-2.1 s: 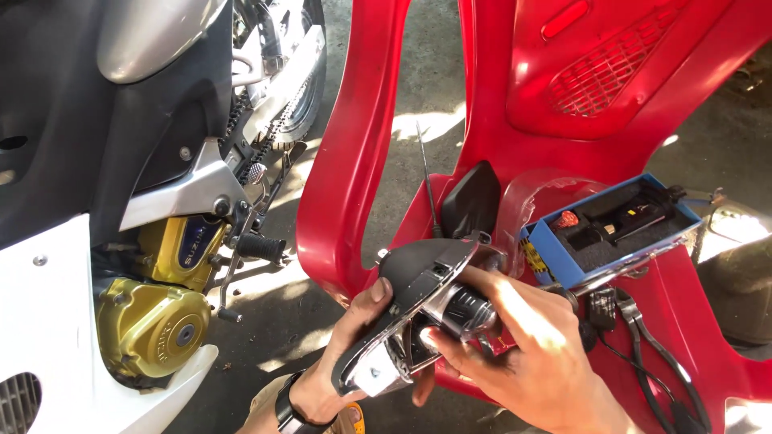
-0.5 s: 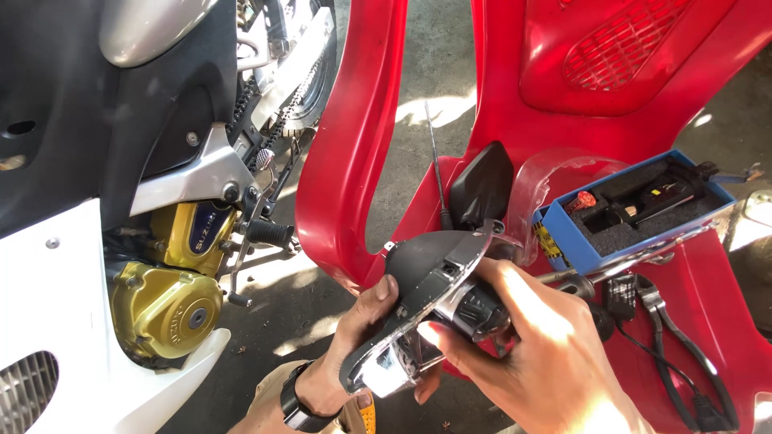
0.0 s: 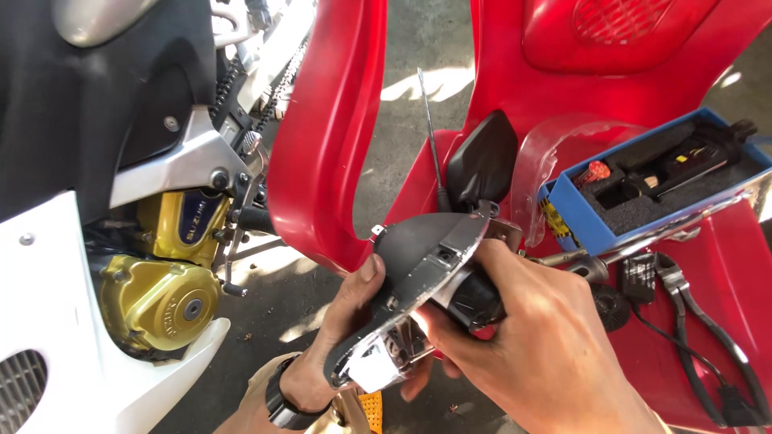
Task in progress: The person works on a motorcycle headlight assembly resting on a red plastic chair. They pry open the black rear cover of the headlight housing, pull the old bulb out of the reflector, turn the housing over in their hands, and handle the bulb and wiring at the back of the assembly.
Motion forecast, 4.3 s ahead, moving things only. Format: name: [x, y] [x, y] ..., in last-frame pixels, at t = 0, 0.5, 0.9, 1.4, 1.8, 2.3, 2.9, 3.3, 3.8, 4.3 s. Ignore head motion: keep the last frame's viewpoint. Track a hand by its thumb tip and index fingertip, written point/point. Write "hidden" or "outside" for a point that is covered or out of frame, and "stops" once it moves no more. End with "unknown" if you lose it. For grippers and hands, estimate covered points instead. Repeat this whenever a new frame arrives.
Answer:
black and chrome headlight assembly with projector bulb: [417, 293] [421, 289] [424, 288] [427, 294] [420, 300] [428, 300] [499, 294] [501, 297] [524, 305] [568, 369]
left hand: [366, 254]/[452, 280] [385, 254]/[442, 308] [391, 269]/[452, 310] [396, 265]/[446, 321] [390, 280]/[467, 314] [396, 290]/[460, 292] [502, 395]/[453, 237] [498, 382]/[443, 253] [492, 385]/[439, 253] [520, 433]/[516, 356]
right hand: [426, 320]/[454, 269] [435, 317]/[442, 255] [440, 297]/[441, 256] [441, 317]/[441, 262] [430, 331]/[444, 275] [444, 332]/[438, 266] [505, 303]/[493, 245] [516, 301]/[494, 249] [567, 291]/[519, 233] [567, 335]/[516, 294]

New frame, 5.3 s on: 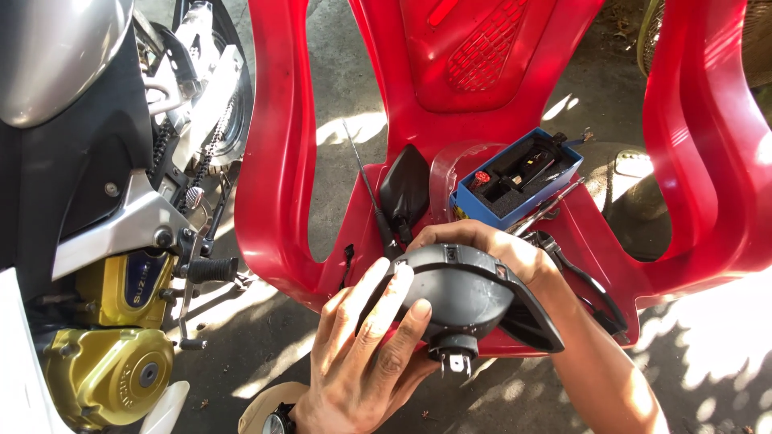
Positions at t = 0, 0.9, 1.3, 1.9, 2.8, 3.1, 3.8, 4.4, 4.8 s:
black and chrome headlight assembly with projector bulb: [458, 298] [457, 292] [458, 305] [458, 315] [460, 312] [469, 315] [380, 247] [404, 254] [462, 279]
left hand: [441, 356]/[426, 301] [443, 352]/[424, 294] [442, 362]/[430, 290] [440, 359]/[401, 281] [430, 366]/[411, 288] [436, 371]/[428, 295] [313, 272]/[368, 210] [371, 327]/[346, 200] [415, 342]/[377, 250]
right hand: [458, 279]/[410, 265] [474, 267]/[415, 259] [458, 267]/[437, 254] [483, 303]/[453, 267] [482, 290]/[462, 267] [487, 281]/[469, 264] [401, 290]/[401, 235] [421, 297]/[426, 269] [502, 309]/[458, 307]

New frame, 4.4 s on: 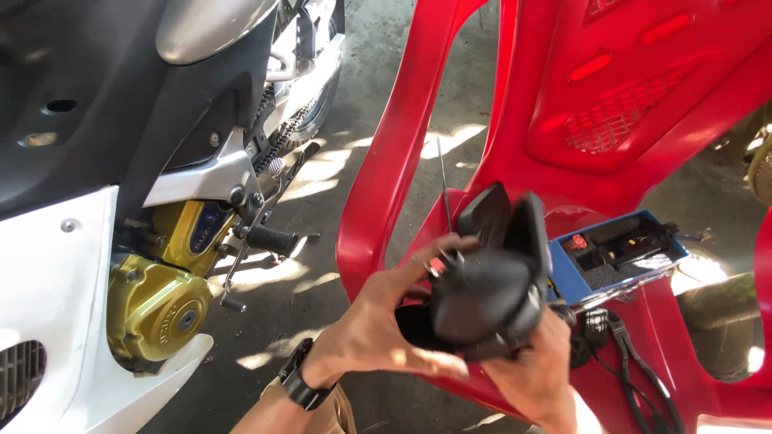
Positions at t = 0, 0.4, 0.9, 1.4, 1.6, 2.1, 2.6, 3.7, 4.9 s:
black and chrome headlight assembly with projector bulb: [485, 295] [518, 333] [476, 309] [450, 280] [458, 281] [458, 282] [456, 284] [456, 290] [466, 313]
left hand: [465, 369]/[450, 225] [491, 394]/[479, 289] [459, 327]/[458, 275] [393, 245]/[440, 260] [396, 246]/[441, 262] [399, 244]/[452, 262] [395, 244]/[450, 261] [391, 244]/[454, 260] [412, 258]/[464, 281]
right hand: [475, 338]/[491, 313] [534, 370]/[486, 352] [453, 354]/[470, 310] [583, 361]/[587, 303] [563, 321]/[573, 282] [533, 320]/[547, 277] [529, 319]/[545, 276] [519, 318]/[533, 275] [548, 294]/[564, 247]

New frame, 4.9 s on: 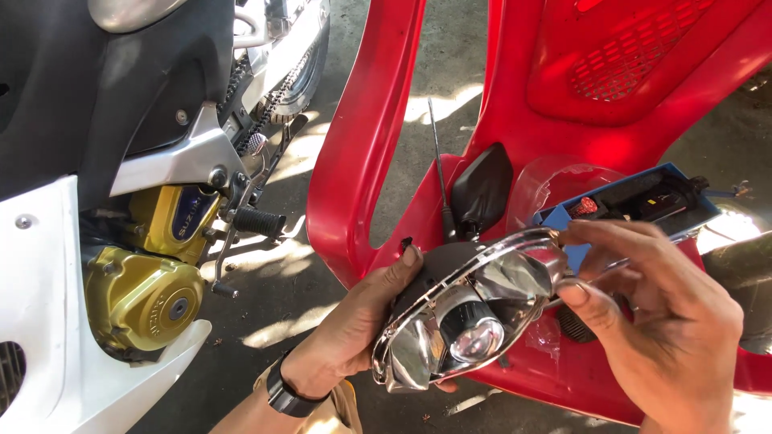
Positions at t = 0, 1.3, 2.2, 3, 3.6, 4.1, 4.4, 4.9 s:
black and chrome headlight assembly with projector bulb: [468, 306] [464, 264] [469, 265] [436, 245] [464, 256] [459, 252] [468, 252] [472, 252]
left hand: [404, 248]/[465, 269] [432, 306]/[432, 251] [437, 305]/[439, 249] [412, 260]/[421, 238] [432, 282]/[441, 255] [452, 297]/[419, 219] [462, 299]/[426, 222] [461, 302]/[429, 231]
right hand: [561, 285]/[579, 228] [526, 272]/[543, 235] [527, 274]/[540, 237] [513, 311]/[568, 248] [452, 294]/[518, 243] [462, 294]/[505, 247] [474, 273]/[497, 247] [477, 269]/[505, 238]

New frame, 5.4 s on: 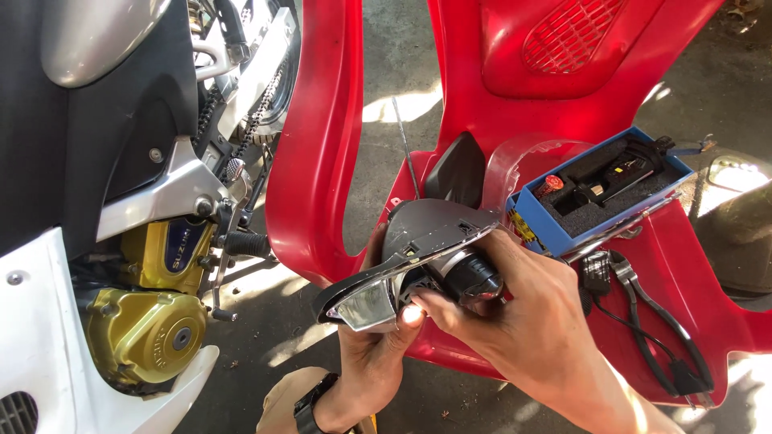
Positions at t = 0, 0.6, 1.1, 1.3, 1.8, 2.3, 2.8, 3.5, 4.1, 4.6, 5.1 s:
black and chrome headlight assembly with projector bulb: [420, 258] [410, 265] [408, 267] [408, 268] [417, 271] [417, 283] [418, 284] [420, 286] [422, 287] [412, 285] [410, 284]
left hand: [417, 312]/[380, 235] [378, 308]/[383, 267] [382, 309]/[390, 273] [382, 310]/[391, 275] [403, 318]/[403, 280] [415, 326]/[388, 247] [406, 344]/[388, 248] [411, 340]/[388, 249] [426, 342]/[397, 257] [413, 328]/[388, 245] [406, 325]/[382, 242]
right hand: [422, 297]/[451, 237] [558, 243]/[569, 219] [523, 247]/[540, 220] [516, 249]/[529, 224] [508, 255]/[515, 228] [505, 259]/[511, 233] [501, 262]/[509, 234] [499, 266]/[507, 239] [497, 264]/[508, 239] [499, 267]/[511, 241] [503, 275]/[512, 245]

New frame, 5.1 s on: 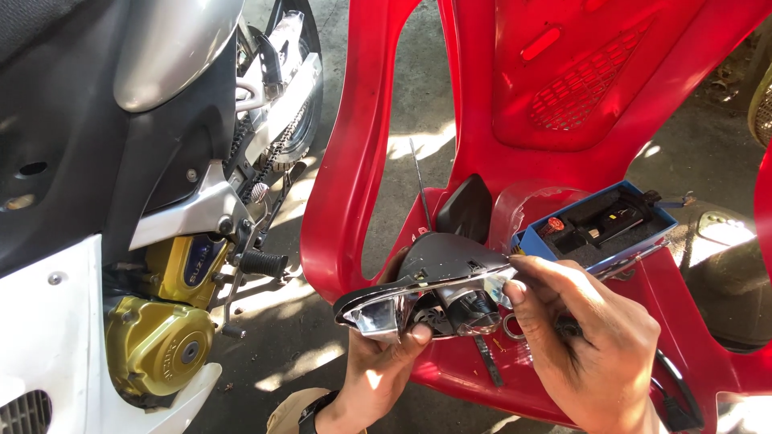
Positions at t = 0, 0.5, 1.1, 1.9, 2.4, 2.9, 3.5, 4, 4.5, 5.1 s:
left hand: [427, 326]/[404, 254] [418, 327]/[417, 281] [398, 314]/[405, 280] [397, 312]/[400, 278] [395, 313]/[407, 279] [395, 312]/[407, 280] [396, 311]/[409, 282] [396, 312]/[409, 282] [396, 312]/[404, 279] [396, 312]/[411, 282]
right hand: [515, 283]/[524, 258] [515, 286]/[526, 255] [554, 275]/[571, 251] [546, 278]/[565, 254] [540, 279]/[553, 255] [531, 280]/[546, 257] [530, 281]/[544, 259] stops

